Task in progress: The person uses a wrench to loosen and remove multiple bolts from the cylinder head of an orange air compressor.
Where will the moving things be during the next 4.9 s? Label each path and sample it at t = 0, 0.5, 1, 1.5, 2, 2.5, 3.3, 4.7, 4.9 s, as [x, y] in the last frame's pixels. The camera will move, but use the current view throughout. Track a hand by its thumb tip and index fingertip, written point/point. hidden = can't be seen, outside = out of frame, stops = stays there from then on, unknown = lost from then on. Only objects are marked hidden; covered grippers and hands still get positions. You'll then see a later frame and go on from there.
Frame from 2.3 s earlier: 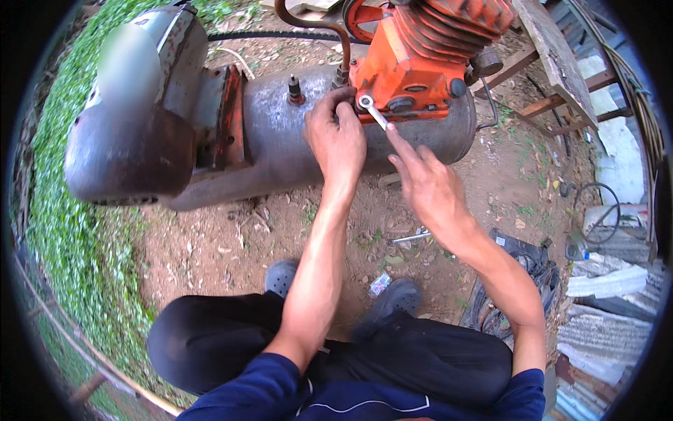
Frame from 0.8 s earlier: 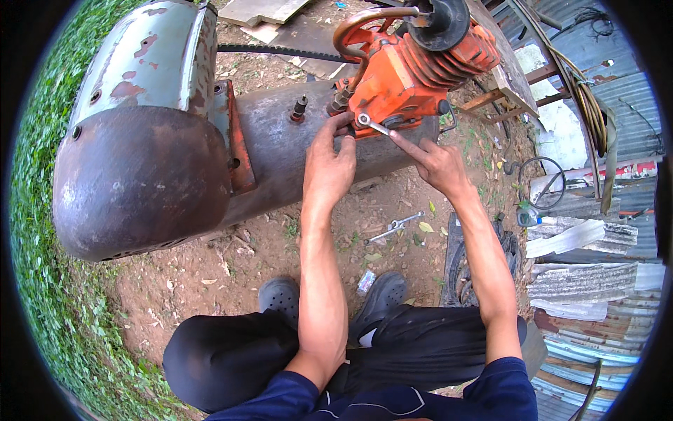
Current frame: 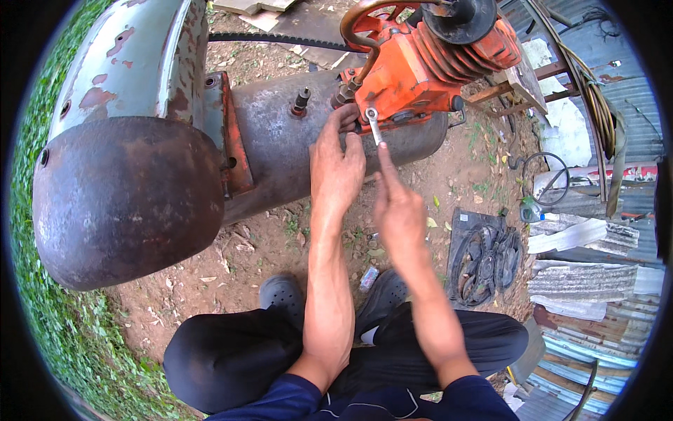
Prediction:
silver combination wrench: [380, 143] [418, 128] [377, 143] [429, 112] [382, 142] [417, 114] [395, 164] [384, 164] [372, 165]
right hand: [380, 184]/[383, 144] [427, 165]/[419, 131] [374, 187]/[379, 147] [436, 150]/[426, 120] [383, 181]/[386, 145] [438, 149]/[425, 118] [401, 175]/[384, 179] [386, 175]/[381, 194] [368, 172]/[357, 190]

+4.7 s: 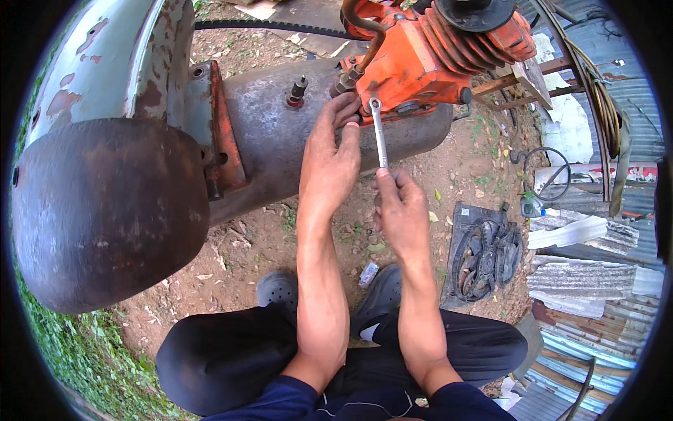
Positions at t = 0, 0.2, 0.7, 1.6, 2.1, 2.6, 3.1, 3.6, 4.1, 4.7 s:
silver combination wrench: [383, 158] [370, 159] [419, 127] [374, 159] [395, 149] [436, 144] [419, 165] [421, 146] [399, 136] [398, 125]
left hand: [352, 121]/[346, 97] [350, 123]/[344, 99] [353, 122]/[347, 96] [352, 122]/[345, 99] [348, 117]/[344, 95] [349, 115]/[346, 93] [353, 119]/[346, 95] [351, 120]/[346, 97] [344, 121]/[333, 92] [335, 119]/[327, 92]
right hand: [385, 170]/[380, 190] [366, 167]/[354, 185] [426, 135]/[440, 148] [368, 167]/[359, 190] [398, 161]/[404, 193] [441, 158]/[442, 199] [408, 174]/[393, 167] [403, 154]/[400, 145] [400, 153]/[405, 153] [405, 143]/[412, 140]

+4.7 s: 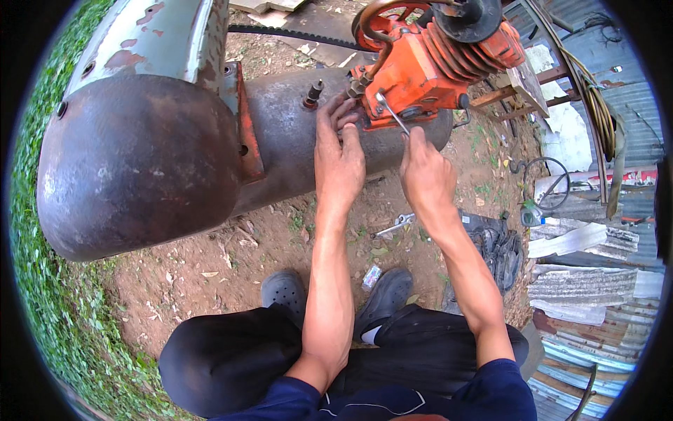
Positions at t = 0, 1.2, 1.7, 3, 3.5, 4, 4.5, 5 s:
silver combination wrench: [405, 129] [398, 148] [414, 150] [387, 161] [389, 153] [393, 124] [393, 153] [364, 161]
left hand: [348, 120]/[341, 96] [353, 123]/[346, 98] [354, 123]/[345, 97] [374, 116]/[364, 102] [373, 117]/[360, 100] [366, 129]/[358, 101] [365, 135]/[370, 91] [354, 135]/[369, 100]
right hand: [411, 146]/[417, 144] [394, 150]/[401, 157] [403, 151]/[405, 163] [383, 145]/[371, 152] [389, 142]/[375, 155] [403, 132]/[408, 137] [400, 159]/[395, 170] [366, 154]/[351, 164]

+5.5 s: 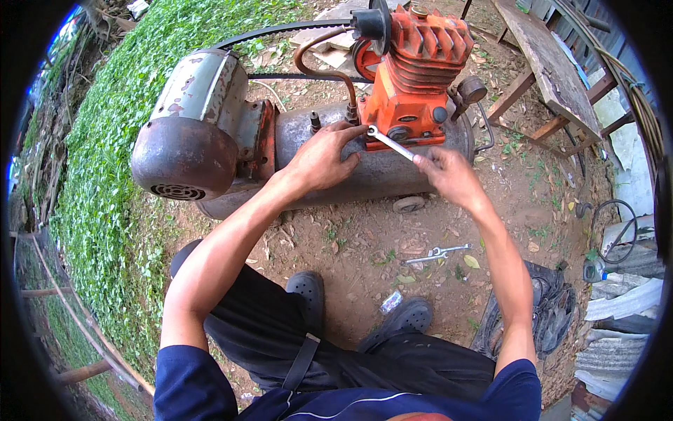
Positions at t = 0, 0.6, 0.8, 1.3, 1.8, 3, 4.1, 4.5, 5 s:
silver combination wrench: [408, 155] [364, 176] [369, 179] [414, 160] [363, 181] [407, 170] [361, 183] [374, 184] [342, 175]
left hand: [356, 157]/[368, 126] [343, 151]/[366, 122] [342, 154]/[365, 124] [347, 157]/[368, 118] [340, 154]/[370, 122] [343, 161]/[366, 124] [342, 157]/[369, 122] [344, 161]/[372, 121] [341, 147]/[370, 121]
right hand: [415, 160]/[430, 174] [361, 179]/[353, 187] [368, 180]/[360, 191] [426, 169]/[426, 186] [362, 194]/[351, 200] [423, 186]/[418, 199] [354, 217]/[343, 228] [376, 216]/[360, 229] [321, 194]/[305, 211]

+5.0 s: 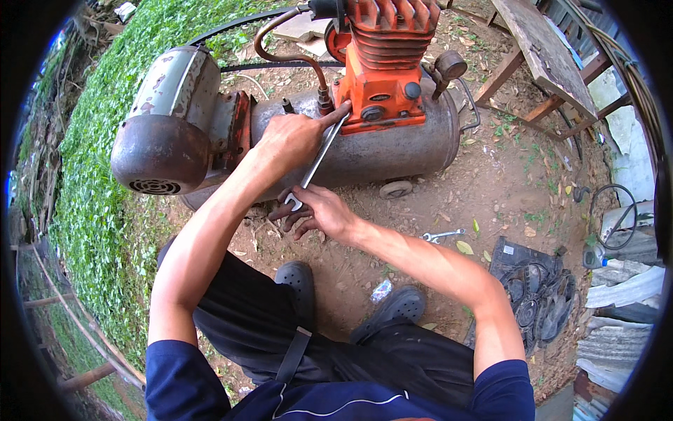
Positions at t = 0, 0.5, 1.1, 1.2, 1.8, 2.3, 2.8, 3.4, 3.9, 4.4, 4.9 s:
silver combination wrench: [318, 161] [337, 166] [375, 143] [362, 160] [330, 168] [332, 164] [309, 156] [328, 168] [395, 139] [428, 99] [421, 145]
left hand: [317, 132]/[345, 105] [318, 139]/[347, 106] [317, 128]/[336, 89] [313, 132]/[337, 97] [320, 134]/[346, 107] [320, 134]/[343, 106] [311, 130]/[336, 109] [342, 133]/[338, 125] [341, 135]/[335, 122] [330, 134]/[328, 117] [346, 119]/[340, 116]
right hand: [297, 182]/[283, 200] [328, 194]/[318, 214] [403, 168]/[390, 189] [379, 192]/[366, 205] [309, 207]/[304, 217] [313, 203]/[309, 213] [278, 178]/[267, 187] [311, 193]/[297, 218] [416, 158]/[419, 179] [472, 121]/[469, 147] [462, 150]/[461, 175]

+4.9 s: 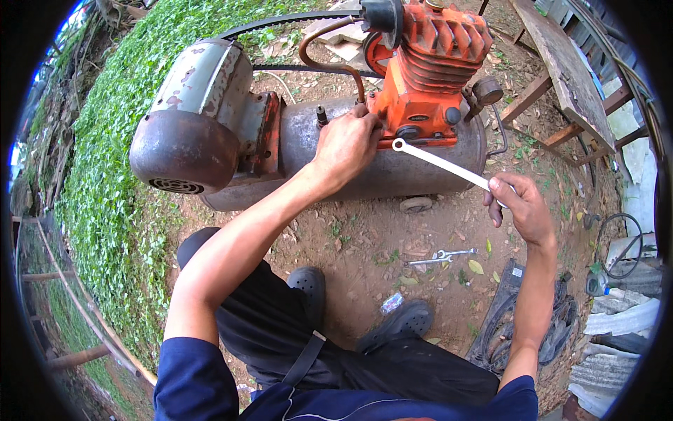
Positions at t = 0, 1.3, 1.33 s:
silver combination wrench: [454, 169] [382, 208] [385, 212]
left hand: [380, 133]/[374, 129] [366, 144]/[340, 162] [369, 148]/[340, 170]
right hand: [493, 179]/[488, 203] [383, 238]/[388, 242] [381, 239]/[387, 246]

